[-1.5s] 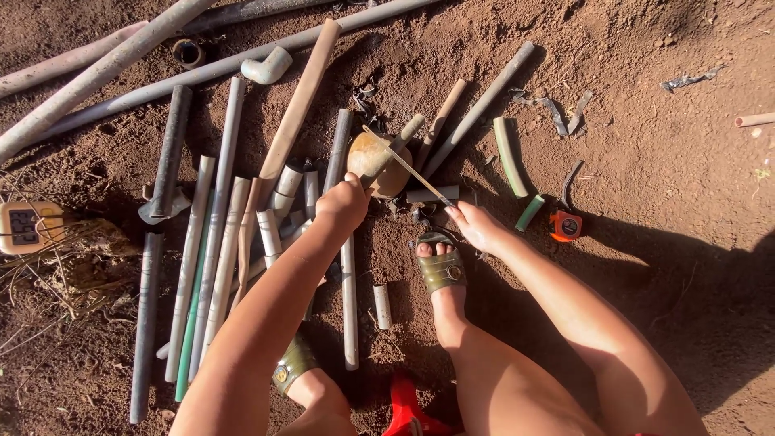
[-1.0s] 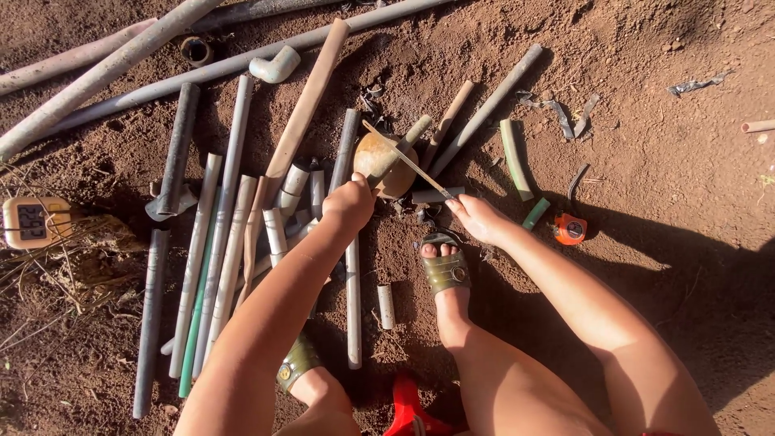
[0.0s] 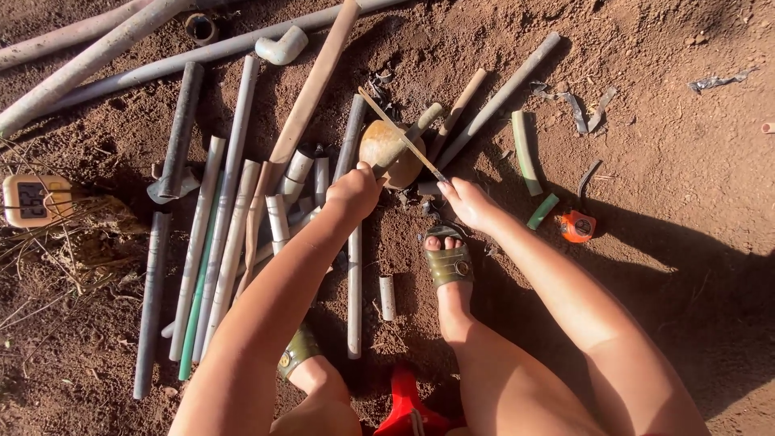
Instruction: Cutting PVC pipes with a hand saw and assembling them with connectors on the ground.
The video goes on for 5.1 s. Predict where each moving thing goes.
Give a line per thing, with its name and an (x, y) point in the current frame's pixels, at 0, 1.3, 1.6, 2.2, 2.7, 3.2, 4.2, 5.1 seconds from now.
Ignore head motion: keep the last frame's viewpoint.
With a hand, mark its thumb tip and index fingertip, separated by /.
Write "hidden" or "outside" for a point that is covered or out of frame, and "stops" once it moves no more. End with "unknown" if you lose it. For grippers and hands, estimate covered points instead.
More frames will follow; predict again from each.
hand saw blade: (406, 140) (406, 137) (435, 181) (430, 172) (409, 143) (419, 153) (422, 159) (446, 187)
right hand: (444, 187)/(447, 203) (441, 189)/(444, 204) (470, 223)/(470, 239) (459, 215)/(462, 229) (445, 194)/(451, 208) (456, 200)/(455, 213) (462, 210)/(466, 220) (486, 229)/(485, 241)

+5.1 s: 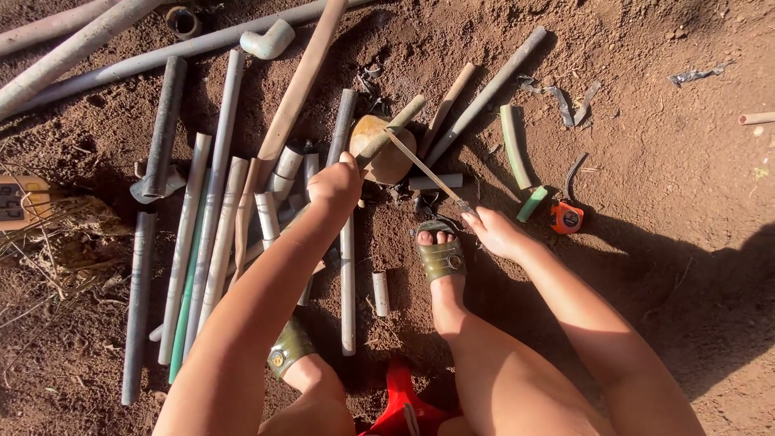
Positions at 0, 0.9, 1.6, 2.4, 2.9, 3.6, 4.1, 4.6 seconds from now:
hand saw blade: (427, 173) (424, 165) (393, 134) (391, 145) (392, 149) (384, 144) (420, 179) (414, 171)
olive-green PVC pipe: (366, 155) (366, 152) (362, 148) (363, 166) stops
left hand: (362, 173)/(344, 171) (361, 169)/(344, 167) (339, 164)/(340, 166) (363, 181)/(343, 179) (359, 181)/(338, 182) stops
right hand: (470, 213)/(470, 225) (458, 202)/(461, 214) (434, 177)/(436, 175) (437, 190)/(437, 188) (435, 196)/(436, 194) (430, 191)/(432, 187) (459, 219)/(459, 216) (450, 209)/(451, 204)

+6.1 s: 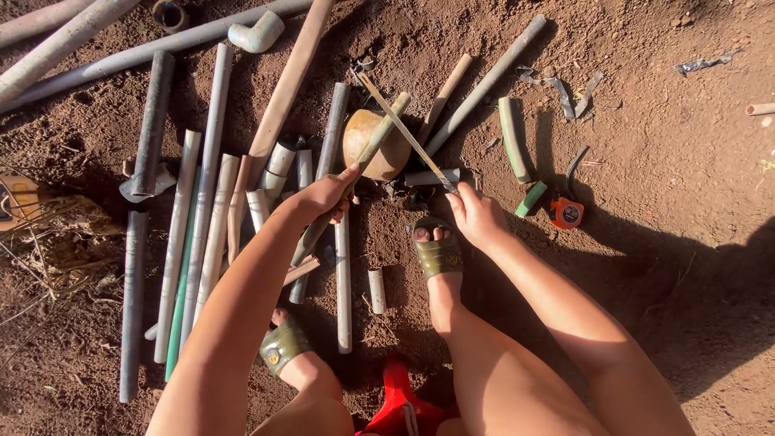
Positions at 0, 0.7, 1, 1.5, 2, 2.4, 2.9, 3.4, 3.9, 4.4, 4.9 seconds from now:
hand saw blade: (409, 136) (399, 156) (398, 150) (400, 155) (406, 132) (430, 141) (426, 137) (426, 142) (445, 138) (462, 131) (451, 140)
olive-green PVC pipe: (358, 167) (360, 168) (357, 168) (361, 168) (362, 170) (340, 170) (338, 182) (262, 196) (282, 193) (292, 204) (275, 215)
left hand: (355, 162)/(350, 197) (357, 165)/(349, 198) (355, 165)/(347, 199) (357, 166)/(348, 198) (358, 170)/(346, 201) (343, 169)/(329, 209) (339, 177)/(324, 212) (274, 207)/(258, 214) (290, 216)/(267, 208) (311, 218)/(291, 224) (182, 258)/(182, 267)
right hand: (447, 199)/(452, 191) (443, 201)/(446, 192) (443, 199)/(447, 191) (441, 200)/(446, 194) (445, 196)/(450, 191) (462, 197)/(466, 196) (461, 196)/(468, 193) (467, 188)/(475, 172) (476, 178)/(485, 164) (484, 178)/(495, 165) (483, 183)/(495, 167)

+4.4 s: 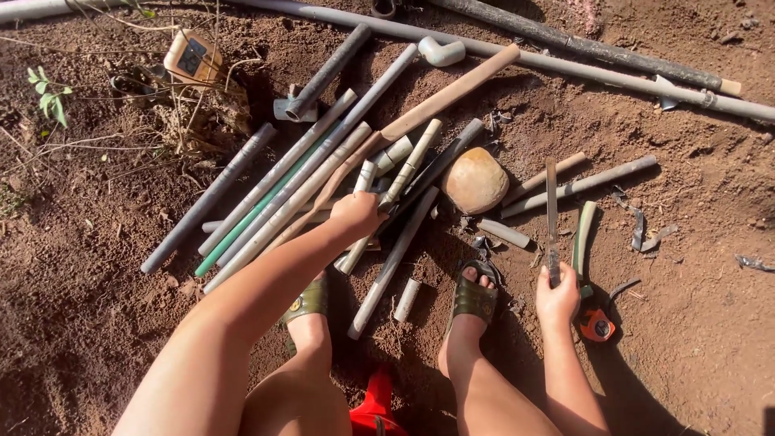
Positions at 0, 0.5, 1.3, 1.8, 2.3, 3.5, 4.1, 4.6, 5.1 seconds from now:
hand saw blade: (552, 220) (538, 223) (540, 212) (536, 224) (522, 226) stops
olive-green PVC pipe: (391, 196) (372, 195) stops
light gray PVC pipe: (277, 172) (282, 169) (281, 170) (324, 147) (365, 161) (409, 210) (371, 137) (387, 174) (343, 148)
orange tape measure: (597, 326) (597, 326) (597, 326) (597, 326) (597, 326) (595, 317) (587, 317) (582, 322) (582, 322)
left hand: (387, 218)/(369, 213) (287, 185)/(280, 191) (272, 192)/(258, 189) (287, 186)/(274, 185) (326, 196)/(321, 194) (371, 235)/(365, 229) (353, 202)/(339, 203) (372, 232)/(355, 228) (326, 219)/(317, 201)
right hand: (542, 270)/(556, 265) (538, 274)/(553, 268) (535, 266)/(546, 257) (541, 281)/(550, 271) (542, 291)/(549, 286) (571, 316)/(603, 315) (568, 317)/(595, 312) (554, 272)/(570, 264) (442, 270)/(442, 261)

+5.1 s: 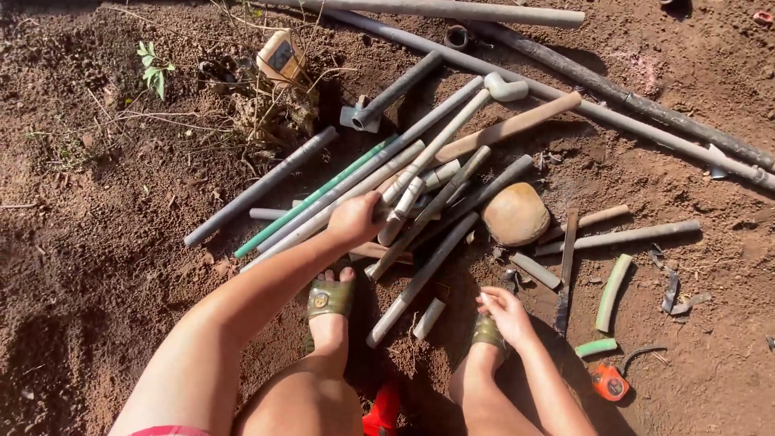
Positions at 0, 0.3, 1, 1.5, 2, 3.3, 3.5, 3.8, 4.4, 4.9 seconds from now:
light gray PVC pipe: (424, 160) (417, 162) (408, 160) (421, 161) (430, 165) stops
short dark gray pipe: (398, 88) (398, 88) (398, 88) (398, 88) (398, 88) (400, 123) (396, 123) (402, 118) stops
long dark gray pipe: (262, 185) (262, 185) (262, 185) (262, 185) (262, 185) (262, 185) (262, 185) (267, 175) (337, 168) (493, 214)
left hand: (388, 222)/(381, 203) (374, 229)/(357, 209) (378, 227)/(355, 218) (381, 224)/(359, 227) (364, 199)/(357, 204) (399, 176)/(387, 186) (381, 178)/(375, 184) (320, 168)/(308, 158) (338, 181)/(327, 161) (454, 190)/(444, 193)
right hand: (484, 297)/(483, 289) (502, 294)/(501, 291) (500, 299)/(495, 293) (496, 286)/(491, 282) (496, 287)/(489, 285) (516, 293)/(498, 291) (517, 293)/(500, 290) (525, 292)/(504, 287) (504, 261)/(513, 242) (476, 244)/(481, 235)

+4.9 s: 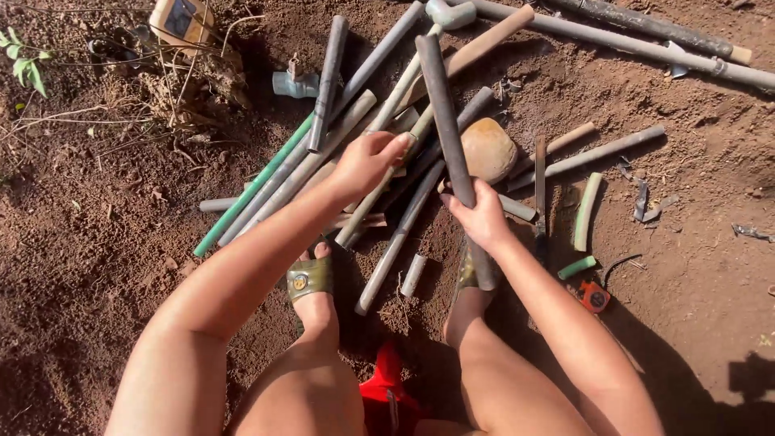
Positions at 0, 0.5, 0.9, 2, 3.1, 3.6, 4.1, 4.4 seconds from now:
long dark gray pipe: (457, 163) (491, 210) (516, 214) outside outside outside (728, 313) (740, 340)
white pipe with T-connector: (372, 170) (379, 164) (380, 164) hidden hidden hidden outside hidden
left hand: (407, 147)/(399, 152) (369, 191)/(351, 180) (370, 195)/(353, 172) outside outside unknown
right hand: (443, 199)/(447, 189) (467, 240)/(487, 235) (496, 239)/(510, 234) (758, 426)/outside (675, 423)/(670, 399) (646, 427)/(659, 418) (723, 316)/(751, 304) (739, 331)/(759, 338)

